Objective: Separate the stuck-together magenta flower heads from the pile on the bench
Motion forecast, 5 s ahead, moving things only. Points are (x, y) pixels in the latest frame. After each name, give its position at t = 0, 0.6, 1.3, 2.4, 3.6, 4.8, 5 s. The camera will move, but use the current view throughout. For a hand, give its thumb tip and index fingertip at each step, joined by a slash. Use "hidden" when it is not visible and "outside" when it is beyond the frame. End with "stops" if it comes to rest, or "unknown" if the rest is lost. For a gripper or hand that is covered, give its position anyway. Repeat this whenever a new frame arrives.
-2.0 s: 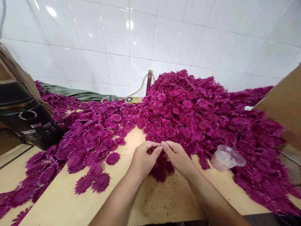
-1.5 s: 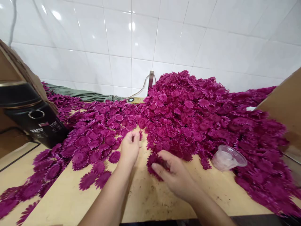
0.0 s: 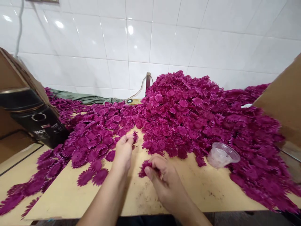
magenta flower head clump: (148, 165) (153, 147) (144, 146) (143, 146) (152, 147) (162, 150) (165, 146)
left hand: (141, 137)/(139, 139) (154, 147)/(155, 148) (148, 141)/(140, 155) (141, 146)/(140, 150) (151, 150)/(154, 145) (138, 128)/(142, 123) (151, 138)/(154, 136)
right hand: (150, 161)/(154, 172) (150, 154)/(146, 149) (139, 152)/(142, 148) (143, 149)/(146, 156) (155, 145)/(157, 154) (159, 150)/(159, 149) (161, 143)/(163, 150)

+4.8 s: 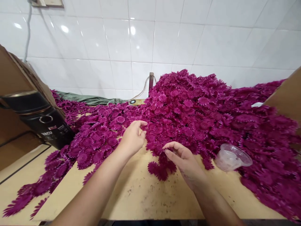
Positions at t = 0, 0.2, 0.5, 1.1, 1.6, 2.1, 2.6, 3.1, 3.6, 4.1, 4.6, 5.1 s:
magenta flower head clump: (166, 153) (169, 148) (162, 147) (160, 141) (157, 143) (168, 153) (162, 148) (156, 142) (151, 138) stops
left hand: (141, 130)/(145, 124) (155, 139)/(158, 137) (164, 149)/(166, 149) (158, 138)/(158, 141) (156, 139)/(155, 143) (140, 126)/(142, 122) (158, 146)/(162, 146) (158, 140)/(150, 146) (157, 137)/(148, 145) stops
right hand: (163, 152)/(163, 151) (165, 145)/(167, 152) (162, 141)/(167, 153) (160, 137)/(159, 146) (157, 140)/(156, 149) (165, 154)/(165, 153) (159, 151)/(157, 152) (155, 144)/(157, 143) (167, 127)/(169, 133) (154, 136)/(156, 141) (166, 128)/(167, 133) (156, 133)/(156, 136)

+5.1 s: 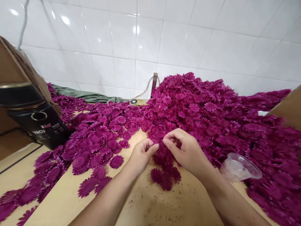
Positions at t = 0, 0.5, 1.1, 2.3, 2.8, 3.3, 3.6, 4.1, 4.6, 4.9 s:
stuck magenta flower heads: hidden hidden hidden hidden (125, 134) (132, 128) (151, 123) (152, 140) (157, 142) (161, 144)
left hand: (164, 145)/(154, 151) (161, 141)/(149, 151) (161, 142)/(151, 151) (159, 143)/(155, 154) (169, 171)/(173, 177) unknown
right hand: (164, 139)/(163, 143) (165, 136)/(166, 139) (159, 144)/(158, 148) (165, 142)/(163, 145) (126, 135)/(122, 133) (132, 124)/(127, 125) (149, 122)/(147, 124) (153, 133)/(161, 145) (153, 142)/(155, 148) (159, 141)/(166, 151)

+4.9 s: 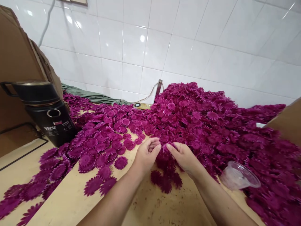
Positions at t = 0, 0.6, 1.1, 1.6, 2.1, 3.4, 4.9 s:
stuck magenta flower heads: (166, 148) (165, 153) (166, 146) (163, 151) (163, 147) (159, 144) hidden
left hand: (161, 147)/(160, 140) (154, 144)/(153, 138) (164, 149)/(164, 144) (154, 142)/(152, 139) (164, 149)/(165, 146) (169, 148)/(165, 154) (164, 147)/(157, 156)
right hand: (165, 145)/(172, 154) (163, 152)/(163, 153) (166, 141)/(170, 153) (161, 148)/(164, 157) (161, 145)/(159, 152) (160, 147)/(159, 144) (175, 133)/(177, 130)

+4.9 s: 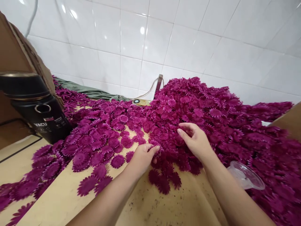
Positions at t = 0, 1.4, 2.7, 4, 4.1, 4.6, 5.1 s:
magenta flower head: hidden (180, 129) (160, 146) (156, 145) (156, 145) hidden hidden
magenta flower head: hidden hidden hidden hidden hidden (189, 127) (154, 145)
right hand: (175, 131)/(176, 128) (174, 130)/(176, 124) (165, 139)/(162, 140) (155, 148)/(153, 147) (155, 148)/(154, 147) (185, 126)/(187, 127) (153, 147)/(153, 145)

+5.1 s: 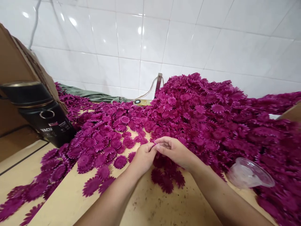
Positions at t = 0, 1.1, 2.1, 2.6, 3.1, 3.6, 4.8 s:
magenta flower head: hidden hidden hidden hidden (180, 129) (167, 141) hidden
left hand: (165, 144)/(155, 155) (163, 147)/(159, 155) (164, 146)/(162, 151) (163, 141)/(152, 151) (156, 134)/(150, 147) (165, 146)/(165, 142) (158, 140)/(164, 143)
right hand: (154, 147)/(154, 144) (165, 142)/(162, 139) (186, 132)/(182, 128) (155, 148)/(155, 146) (171, 130)/(177, 131) (164, 145)/(166, 140) (184, 168)/(180, 163)

